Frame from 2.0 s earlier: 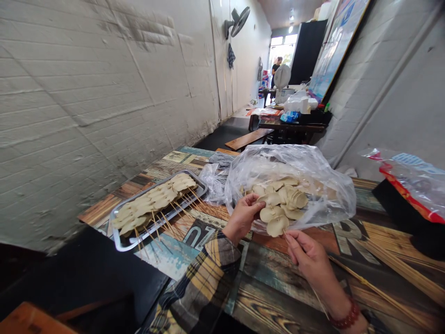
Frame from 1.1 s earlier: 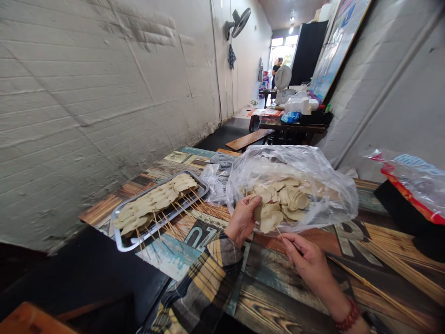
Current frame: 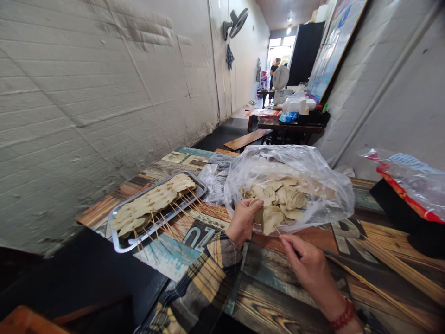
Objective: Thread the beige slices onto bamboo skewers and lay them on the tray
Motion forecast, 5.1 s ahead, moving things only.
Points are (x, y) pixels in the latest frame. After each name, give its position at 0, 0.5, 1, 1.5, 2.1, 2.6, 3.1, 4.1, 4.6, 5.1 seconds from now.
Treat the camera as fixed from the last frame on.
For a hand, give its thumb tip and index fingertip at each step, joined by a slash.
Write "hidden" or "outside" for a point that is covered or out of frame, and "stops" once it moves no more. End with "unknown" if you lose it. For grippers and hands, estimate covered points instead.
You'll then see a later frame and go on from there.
bamboo skewer with beige slices: (274, 222) (275, 223) (275, 224) (282, 219) (297, 208) (298, 208) (294, 210) (276, 226) stops
left hand: (267, 201)/(264, 207) (268, 203)/(267, 207) (270, 203)/(269, 207) (279, 213)/(279, 205) (268, 202)/(267, 202) (264, 216)/(266, 213) (264, 206)/(261, 205) (256, 194)/(252, 194) (256, 196)/(252, 194) (260, 198)/(257, 197)
right hand: (285, 242)/(278, 240) (284, 241)/(277, 241) (284, 239)/(277, 241) (288, 232)/(282, 235) (308, 225)/(300, 223) (304, 225)/(297, 225) (302, 228)/(294, 228) (284, 241)/(279, 244) stops

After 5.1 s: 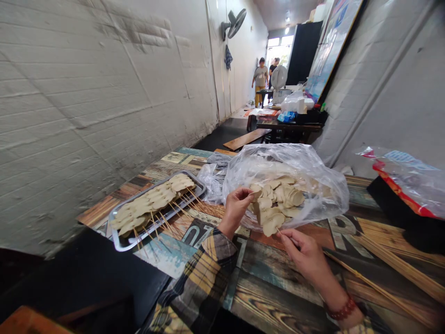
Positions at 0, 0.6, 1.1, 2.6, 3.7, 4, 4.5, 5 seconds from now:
left hand: (257, 196)/(254, 195) (253, 195)/(250, 195) (253, 196)/(250, 196) (253, 192)/(254, 196) (256, 194)/(258, 196) (258, 196)/(260, 199) (260, 197)/(261, 202) (255, 192)/(260, 198)

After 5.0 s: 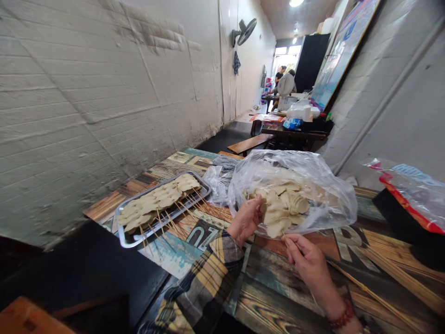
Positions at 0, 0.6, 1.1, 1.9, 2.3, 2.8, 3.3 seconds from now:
left hand: (264, 196)/(268, 202) (265, 200)/(265, 202) (265, 200)/(264, 199) (266, 200)/(267, 202) (267, 201)/(266, 205) (254, 191)/(263, 198) (263, 199)/(262, 200)

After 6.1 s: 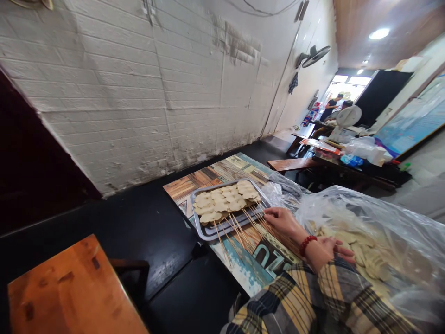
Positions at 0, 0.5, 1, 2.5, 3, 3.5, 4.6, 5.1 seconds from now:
thin bamboo skewer: hidden hidden hidden outside outside outside (433, 325) (430, 327)
right hand: (267, 215)/(263, 216) (264, 216)/(257, 219) (347, 251)/(335, 243) outside unknown

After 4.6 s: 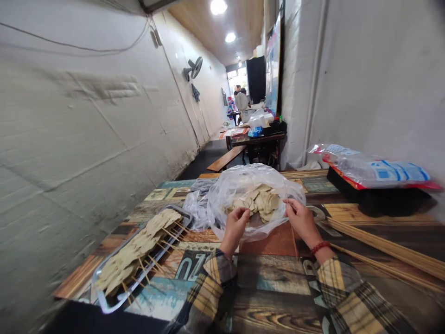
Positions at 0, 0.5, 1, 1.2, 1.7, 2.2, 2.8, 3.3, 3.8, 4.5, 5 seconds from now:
thin bamboo skewer: (292, 228) (292, 231) (294, 231) (292, 233) (282, 231) (279, 231) (279, 229) (272, 242) stops
thin beige slice: hidden (264, 192) (271, 198) (256, 209) (252, 217) (254, 217) (254, 219) (248, 213) (245, 212) (247, 214) (248, 215)
left hand: (251, 210)/(252, 213) (272, 202)/(264, 199) (272, 202)/(268, 195) (254, 209)/(253, 201) (245, 220)/(245, 218) (248, 221)/(248, 218) (250, 221)/(248, 219) (244, 213)/(242, 212) (244, 214)/(241, 210) (246, 215)/(244, 211) (248, 217)/(247, 213)
right hand: (286, 206)/(281, 203) (289, 204)/(281, 201) (289, 204)/(281, 200) (283, 209)/(274, 205) (275, 216)/(266, 209) (272, 219)/(264, 211) (271, 221)/(264, 212) (264, 235)/(256, 228) stops

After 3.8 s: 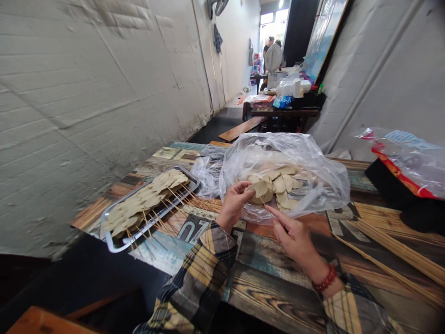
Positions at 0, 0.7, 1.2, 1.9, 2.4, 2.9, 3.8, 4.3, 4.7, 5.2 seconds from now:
thin beige slice: (259, 189) (260, 192) (262, 193) (259, 192) (260, 193) (259, 194) (261, 194) (263, 194) (265, 194) (271, 198)
left hand: (257, 191)/(254, 186) (260, 193)/(257, 188) (263, 195)/(260, 191) (257, 191)/(256, 192) (258, 192)/(257, 193) (256, 191)/(255, 190) (260, 194)/(258, 198) (261, 192)/(260, 196) (263, 194)/(260, 199) (268, 199)/(265, 203)

